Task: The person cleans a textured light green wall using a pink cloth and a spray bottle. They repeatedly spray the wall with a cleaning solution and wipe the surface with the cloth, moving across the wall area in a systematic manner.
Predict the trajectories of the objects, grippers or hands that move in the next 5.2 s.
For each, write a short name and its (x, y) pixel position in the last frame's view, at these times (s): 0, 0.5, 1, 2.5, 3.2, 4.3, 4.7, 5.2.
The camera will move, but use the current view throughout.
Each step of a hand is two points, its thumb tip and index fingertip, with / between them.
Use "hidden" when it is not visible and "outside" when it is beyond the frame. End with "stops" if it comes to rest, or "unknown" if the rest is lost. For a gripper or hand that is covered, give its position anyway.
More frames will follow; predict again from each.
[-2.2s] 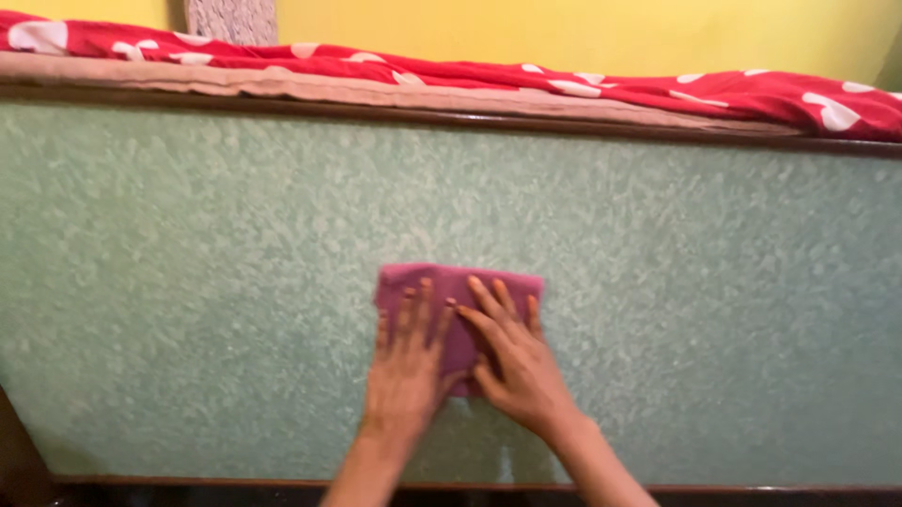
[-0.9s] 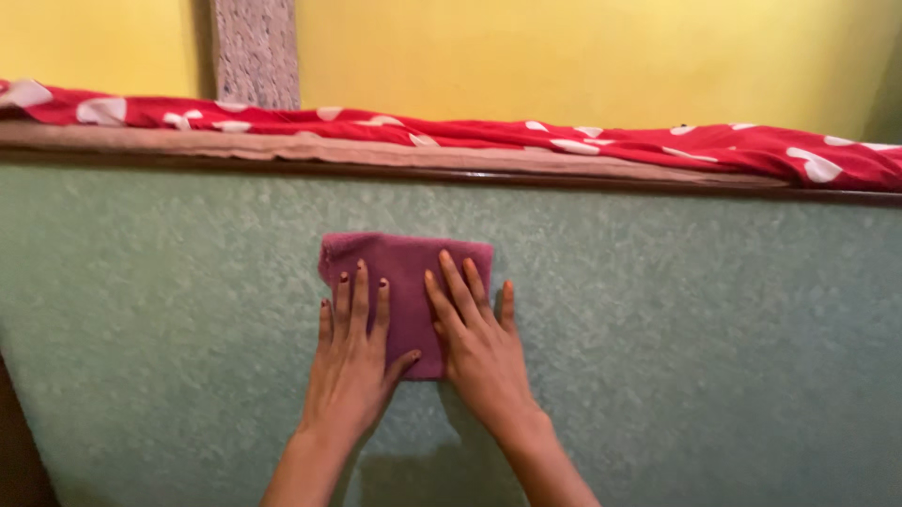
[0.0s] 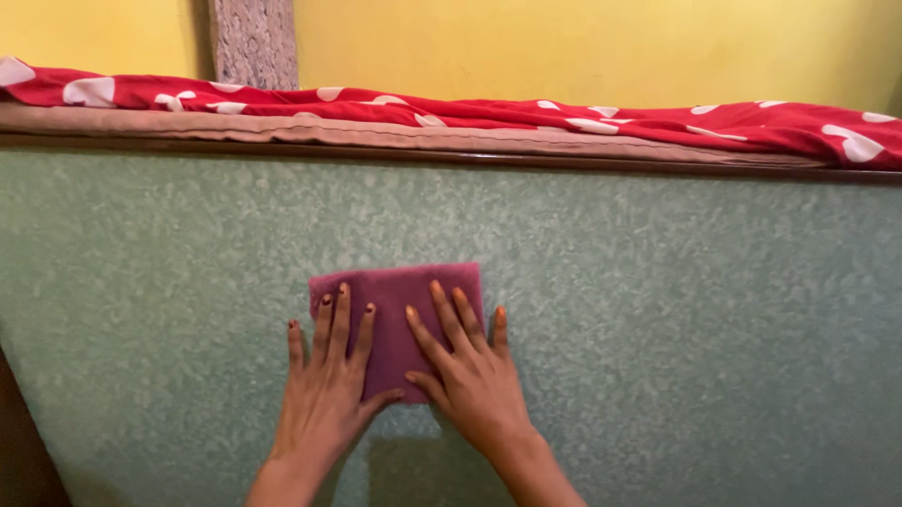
pink cloth: (399, 332) (517, 343) (408, 367) (559, 238) (347, 348) (322, 387) (435, 433) (240, 232)
left hand: (402, 398)/(372, 298) (499, 412)/(491, 308) (410, 436)/(382, 329) (527, 276)/(541, 184) (353, 413)/(305, 314) (328, 447)/(281, 358) (441, 492)/(404, 403) (262, 290)/(167, 191)
right hand: (411, 376)/(412, 310) (520, 388)/(538, 315) (418, 409)/(414, 345) (544, 304)/(567, 217) (361, 405)/(348, 335) (335, 443)/(322, 377) (441, 479)/(431, 424) (227, 262)/(190, 195)

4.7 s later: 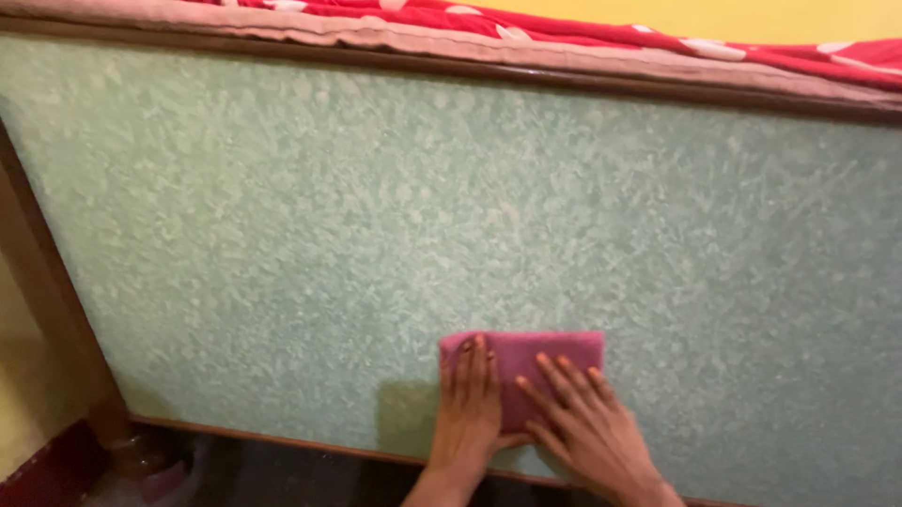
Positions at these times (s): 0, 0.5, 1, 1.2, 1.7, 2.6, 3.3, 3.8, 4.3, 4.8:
pink cloth: (523, 384) (355, 171) (163, 260) (203, 358) (392, 364) (219, 338) (366, 423) (598, 176) (532, 385) (627, 164)
left hand: (523, 439)/(490, 352) (368, 230)/(291, 126) (196, 310)/(79, 233) (219, 396)/(134, 341) (366, 385)/(353, 332) (222, 376)/(162, 304) (370, 465)/(327, 391) (558, 201)/(547, 110) (499, 399)/(497, 330) (581, 164)/(606, 73)
right hand: (530, 428)/(523, 375) (345, 200)/(316, 130) (153, 290)/(104, 231) (190, 389)/(153, 341) (393, 405)/(384, 356) (190, 392)/(170, 313) (359, 455)/(341, 407) (571, 223)/(572, 139) (511, 420)/(515, 356) (598, 199)/(618, 119)

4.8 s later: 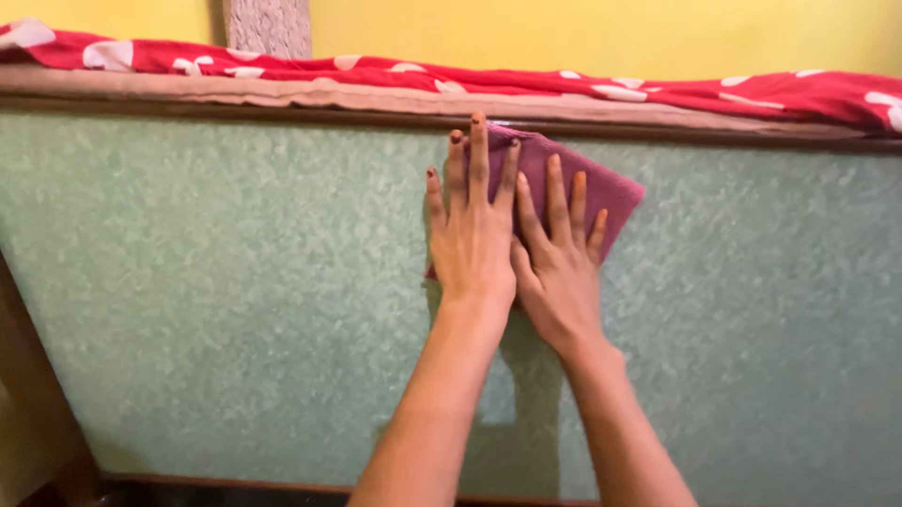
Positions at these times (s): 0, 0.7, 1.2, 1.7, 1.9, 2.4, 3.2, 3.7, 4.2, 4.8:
pink cloth: (533, 214) (557, 252) (366, 376) (587, 406) (521, 424) (366, 444) (454, 496) (385, 478) (351, 449) (403, 450)
left hand: (498, 214)/(509, 143) (533, 331)/(545, 237) (389, 429)/(369, 341) (566, 473)/(580, 376) (505, 491)/(514, 396) (379, 500)/(359, 416) outside/(448, 465) outside/(399, 455) (348, 498)/(375, 424) (413, 501)/(433, 420)
right hand: (513, 243)/(522, 179) (542, 283)/(578, 224) (381, 418)/(373, 362) (579, 453)/(590, 388) (516, 471)/(524, 405) (384, 487)/(373, 427) outside/(461, 481) outside/(430, 500) outside outside/(555, 496)

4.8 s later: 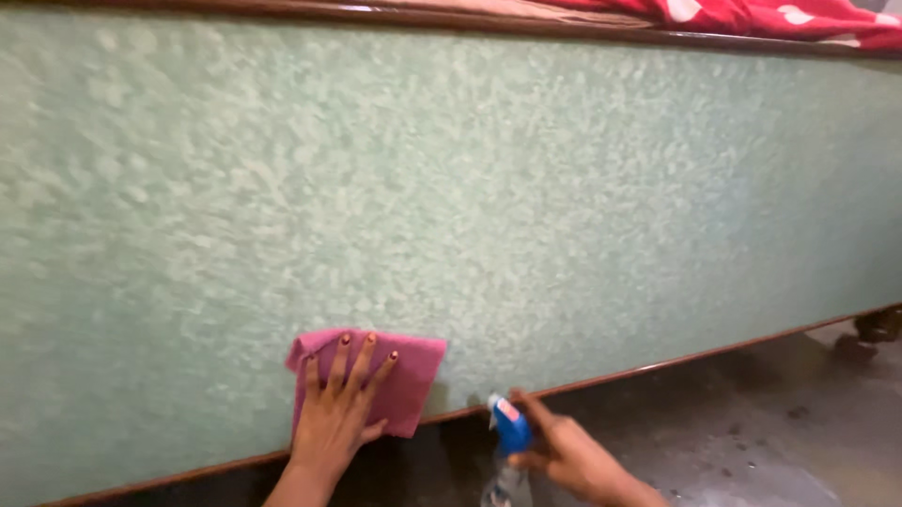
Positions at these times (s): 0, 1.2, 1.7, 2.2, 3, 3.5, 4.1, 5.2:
pink cloth: (366, 383) (422, 372) (430, 346) (444, 215) (597, 169) (469, 175) (419, 165) (490, 289)
clear spray bottle with blue nozzle: (509, 469) (614, 502) (608, 486) stops
left hand: (383, 426)/(393, 349) (436, 417)/(456, 343) (426, 389)/(470, 315) (468, 243)/(471, 170) (592, 240)/(618, 129) (472, 238)/(466, 124) (450, 240)/(405, 114) (465, 327)/(480, 261)
right hand: (516, 458)/(512, 386) (627, 491)/(630, 456) (575, 382)/(575, 332) (477, 243)/(494, 188) (621, 194)/(641, 128) (458, 225)/(485, 122) (430, 223)/(432, 122) (466, 336)/(492, 258)

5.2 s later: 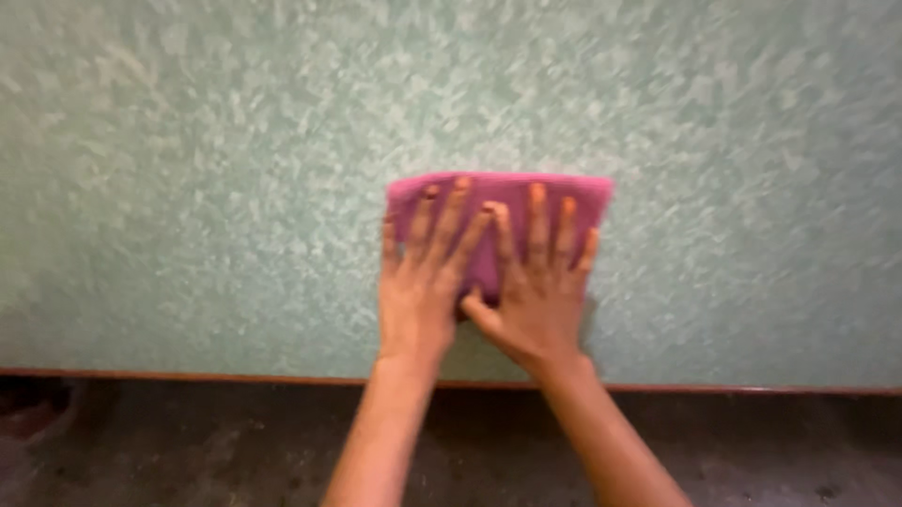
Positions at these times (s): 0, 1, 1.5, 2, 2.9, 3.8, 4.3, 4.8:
pink cloth: (496, 244) (640, 313) (423, 344) (427, 340) (430, 282) (685, 166) (405, 61) (655, 5)
left hand: (468, 282)/(484, 208) (616, 360)/(636, 284) (413, 384)/(411, 312) (440, 380)/(410, 313) (423, 335)/(412, 248) (650, 211)/(666, 113) (416, 139)/(343, 1) (610, 140)/outside
right hand: (463, 293)/(497, 205) (619, 358)/(642, 299) (438, 372)/(427, 330) (446, 371)/(432, 323) (432, 333)/(429, 259) (650, 211)/(705, 129) (417, 123)/outside (631, 99)/(671, 13)

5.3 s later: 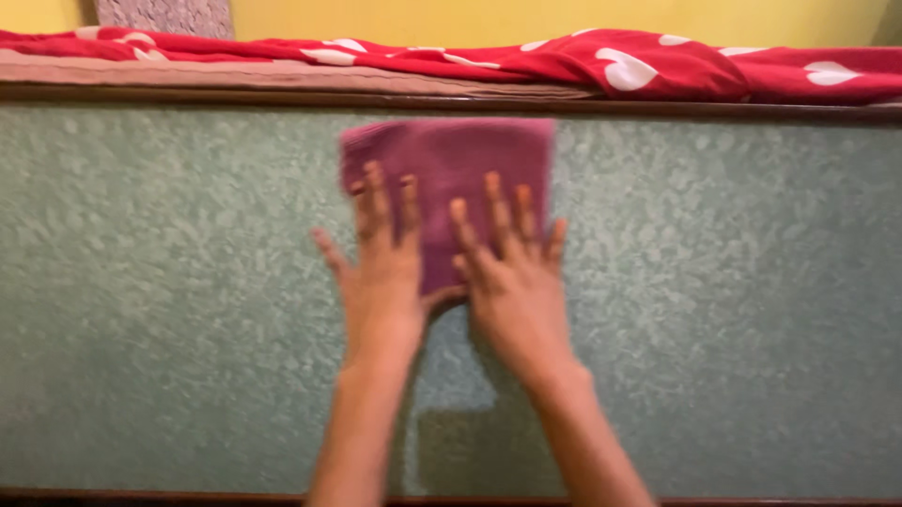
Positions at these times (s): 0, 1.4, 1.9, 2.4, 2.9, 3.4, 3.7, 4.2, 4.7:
pink cloth: (447, 207) (372, 349) (487, 442) (497, 346) (422, 453) (617, 414) (525, 311) (397, 440) (628, 384)
left hand: (463, 294)/(406, 175) (374, 412)/(346, 307) (477, 473)/(466, 407) (501, 404)/(471, 301) (441, 502)/(408, 421) (586, 437)/(607, 366) (507, 365)/(494, 273) (412, 479)/(368, 414) (602, 426)/(604, 344)
right hand: (460, 263)/(457, 206) (399, 407)/(385, 322) (524, 492)/(502, 423) (525, 398)/(517, 318) (466, 496)/(443, 435) (638, 449)/(641, 391) (530, 344)/(549, 284) (428, 462)/(418, 412) (648, 412)/(664, 362)

